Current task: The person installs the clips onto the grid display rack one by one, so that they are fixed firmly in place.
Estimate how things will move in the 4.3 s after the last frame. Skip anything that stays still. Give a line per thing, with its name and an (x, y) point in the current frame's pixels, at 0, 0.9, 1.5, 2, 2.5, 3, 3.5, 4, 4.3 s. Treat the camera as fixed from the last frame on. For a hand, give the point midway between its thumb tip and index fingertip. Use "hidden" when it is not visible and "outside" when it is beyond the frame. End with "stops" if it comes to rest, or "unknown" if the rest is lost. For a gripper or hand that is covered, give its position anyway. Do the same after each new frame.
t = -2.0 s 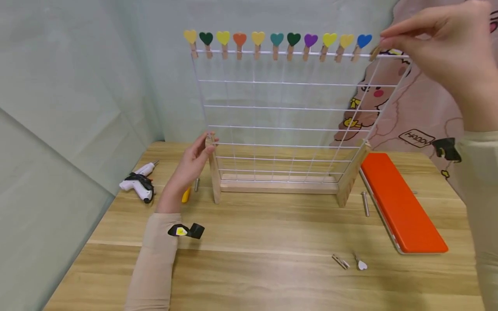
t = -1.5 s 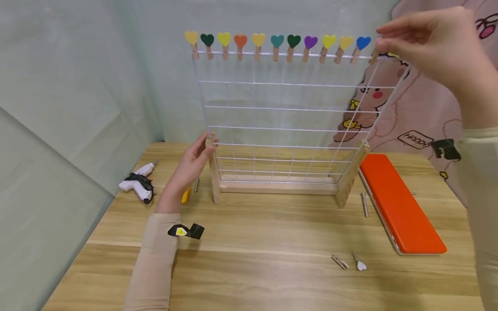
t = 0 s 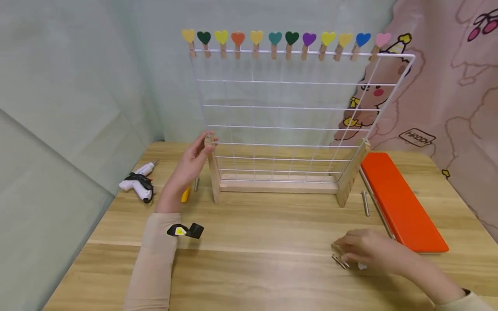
white heart wooden clip: (341, 261) (337, 254) (346, 234) (375, 136) (424, 33) (417, 31) (400, 43) (395, 46) (396, 46)
right hand: (330, 253) (327, 255) (332, 238) (369, 135) (418, 35) (418, 27) (406, 31) (398, 34) (399, 35)

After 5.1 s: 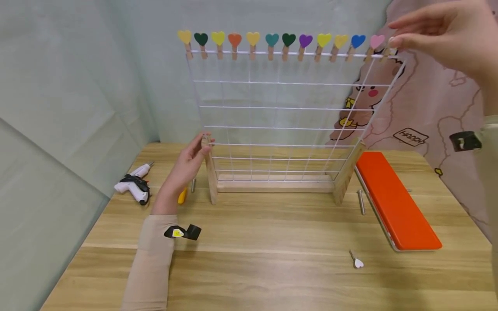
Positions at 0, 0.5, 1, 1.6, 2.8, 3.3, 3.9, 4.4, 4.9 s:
white heart wooden clip: (356, 260) (356, 260) (356, 260) (355, 258) (365, 169) (410, 50) (408, 50) stops

